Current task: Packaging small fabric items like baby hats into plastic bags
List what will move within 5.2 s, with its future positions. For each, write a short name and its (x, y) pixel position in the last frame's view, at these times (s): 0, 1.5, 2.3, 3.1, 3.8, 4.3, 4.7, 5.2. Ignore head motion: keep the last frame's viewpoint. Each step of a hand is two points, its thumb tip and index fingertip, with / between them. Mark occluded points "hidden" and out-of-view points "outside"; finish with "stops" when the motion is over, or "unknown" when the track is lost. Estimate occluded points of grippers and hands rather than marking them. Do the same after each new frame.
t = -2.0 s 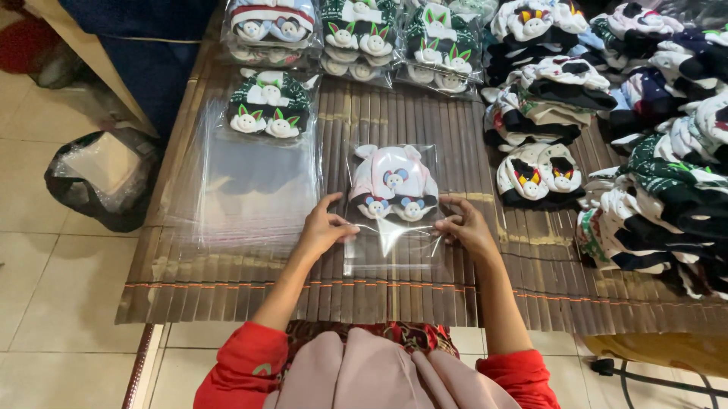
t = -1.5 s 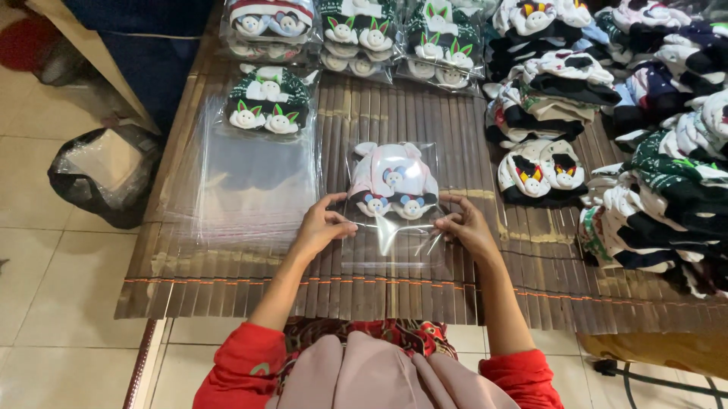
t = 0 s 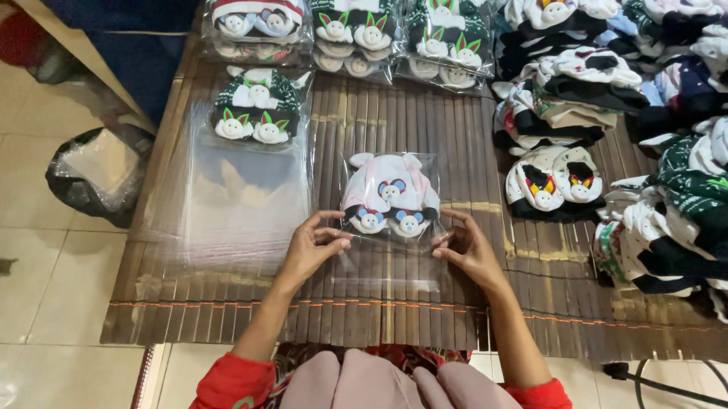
bagged pink and white baby hat set: (391, 200) (392, 207) (391, 207) (396, 216) (402, 204) (402, 208) (407, 187) (424, 108)
left hand: (346, 244)/(342, 213) (346, 246)/(346, 221) (354, 232)/(346, 220) (354, 225)/(341, 203) (360, 225)/(332, 182) (364, 222)/(339, 190) (358, 196)/(346, 166) (380, 109)/(363, 84)
right hand: (433, 255)/(443, 208) (453, 249)/(449, 238) (438, 226)/(441, 226) (453, 219)/(460, 212) (447, 228)/(464, 200) (442, 226)/(457, 199) (460, 207)/(475, 176) (473, 126)/(487, 96)

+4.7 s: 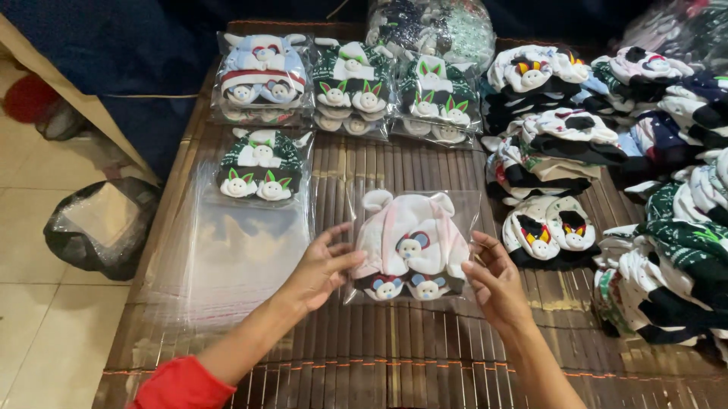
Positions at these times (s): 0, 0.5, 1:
bagged pink and white baby hat set: (411, 247) (424, 172) (462, 75)
left hand: (365, 257)/(351, 225) (383, 173)/(367, 149) (421, 79)/(406, 57)
right hand: (463, 265)/(474, 235) (469, 189)/(480, 162) (510, 83)/(517, 64)

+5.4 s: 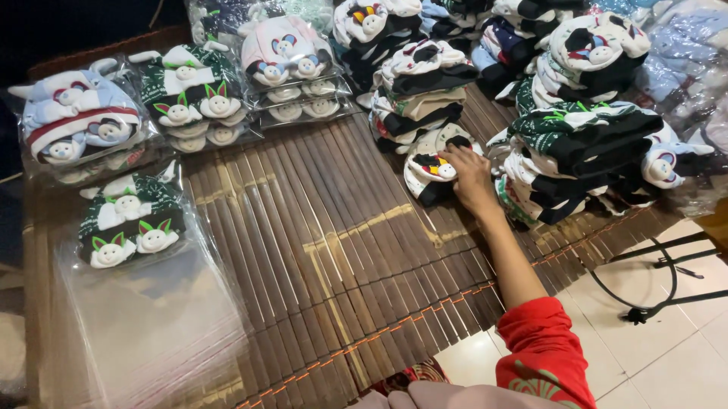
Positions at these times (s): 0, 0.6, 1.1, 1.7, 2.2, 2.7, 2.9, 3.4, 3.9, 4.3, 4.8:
white baby hat with black brim: (438, 157) (437, 170) (456, 152) (339, 243) (326, 244) (329, 241) (332, 242) (330, 236) (330, 238) (333, 240) (328, 248)
white bootie with bunny face: (461, 150) (455, 141) (473, 148) (358, 233) (344, 244) (391, 234) (394, 236) (346, 261) (346, 268) (347, 274) (343, 275)
white bootie with bunny face: (436, 167) (439, 146) (437, 163) (319, 251) (301, 252) (304, 249) (299, 240) (295, 238) (301, 235) (306, 242) (315, 256)
left hand: outside/(253, 408) (393, 231)/(399, 230) (436, 169)/(430, 172) (304, 266)/(293, 254) (342, 286)/(338, 264) (343, 257)/(341, 252) (340, 246)/(336, 246) (337, 240)/(334, 241) (347, 254)/(341, 253) (332, 280)/(335, 252) (315, 299)/(307, 256)
right hand: (456, 175)/(438, 153) (458, 157)/(448, 140) (458, 184)/(444, 156) (349, 279)/(335, 248) (365, 252)/(357, 236) (403, 241)/(406, 234) (393, 262)/(407, 251) (348, 271)/(343, 264) (356, 277)/(350, 269) (368, 273)/(358, 272) (357, 287)/(338, 278)

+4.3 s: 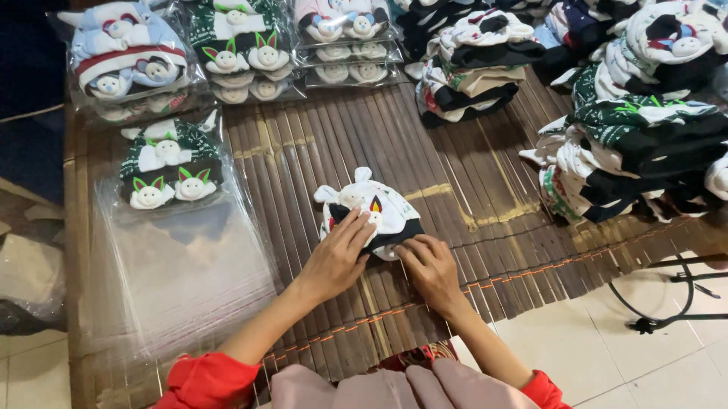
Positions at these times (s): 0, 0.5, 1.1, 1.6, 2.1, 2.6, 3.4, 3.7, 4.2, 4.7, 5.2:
white baby hat with black brim: (373, 214) (367, 221) (355, 222) (367, 221) (364, 219) (367, 223) (363, 224) stops
white bootie with bunny face: (345, 212) (352, 228) (388, 211) (361, 254) (362, 262) (363, 269) (363, 269) hidden hidden hidden hidden
left hand: (366, 254)/(374, 227) (347, 270)/(348, 227) (352, 261)/(356, 263) (343, 267)/(357, 246) (349, 264)/(366, 248) (369, 284)/(355, 260) (368, 279)/(364, 263) (385, 263)/(384, 251) (385, 240)/(383, 237) (389, 250)/(383, 256) (382, 244)/(385, 236)
right hand: (404, 251)/(393, 249) (392, 264)/(375, 253) (397, 229)/(400, 210) (356, 274)/(342, 263) (356, 278)/(353, 263) (392, 272)/(397, 248) (396, 263)/(396, 253) (400, 256)/(398, 251) (400, 246)/(406, 240) (397, 250)/(397, 251) (396, 246)/(405, 239)

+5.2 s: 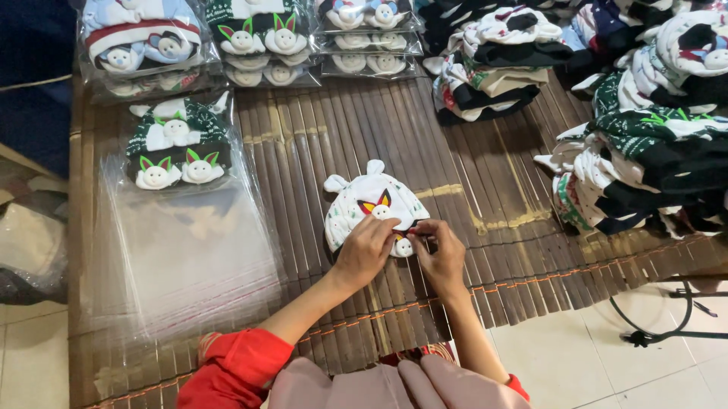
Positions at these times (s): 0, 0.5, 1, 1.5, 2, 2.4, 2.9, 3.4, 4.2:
left hand: (396, 232)/(399, 224) (368, 249)/(371, 227) (364, 254)/(368, 234) (356, 245)/(359, 247) (366, 265)/(353, 256) (368, 263)/(358, 263) (361, 249)/(355, 229) (381, 257)/(385, 247) (398, 266)/(401, 233)
right hand: (408, 235)/(418, 228) (410, 245)/(408, 240) (371, 250)/(377, 245) (372, 253)/(374, 254) (375, 259)/(376, 261) (373, 260)/(377, 244) (372, 247)/(372, 242) (435, 237)/(433, 229) (411, 228)/(416, 226)

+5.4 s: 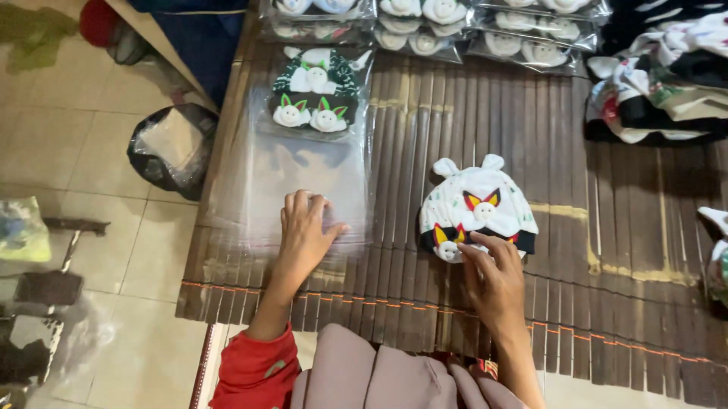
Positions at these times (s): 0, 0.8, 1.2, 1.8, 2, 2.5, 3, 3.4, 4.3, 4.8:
white baby hat with black brim: (478, 207) (478, 207) (478, 207) (478, 207) (478, 207) (478, 207) (478, 207) (478, 207) (539, 224) (539, 221)
white bootie with bunny face: (449, 247) (449, 247) (449, 247) (449, 247) (449, 247) (449, 247) (449, 247) (449, 247) (520, 260) (523, 257)
empty clear plastic bag: (305, 187) (310, 196) (355, 212) (410, 195) (412, 197) (414, 202) (417, 199) (421, 199) (418, 198) (413, 197)
left hand: (346, 230)/(331, 211) (363, 214)/(352, 214) (408, 211)/(396, 211) (453, 238)/(447, 232) (456, 238)/(450, 231) (424, 264)/(439, 234) (423, 257)/(426, 256) (423, 256)/(435, 240) stops
right hand: (465, 253)/(458, 247) (451, 248)/(440, 212) (481, 246)/(453, 219) (526, 288)/(504, 243) (447, 296)/(440, 269) (454, 278)/(448, 251) (456, 267)/(454, 236) (521, 266)/(539, 256) (541, 260)/(541, 250) (504, 268)/(523, 244)

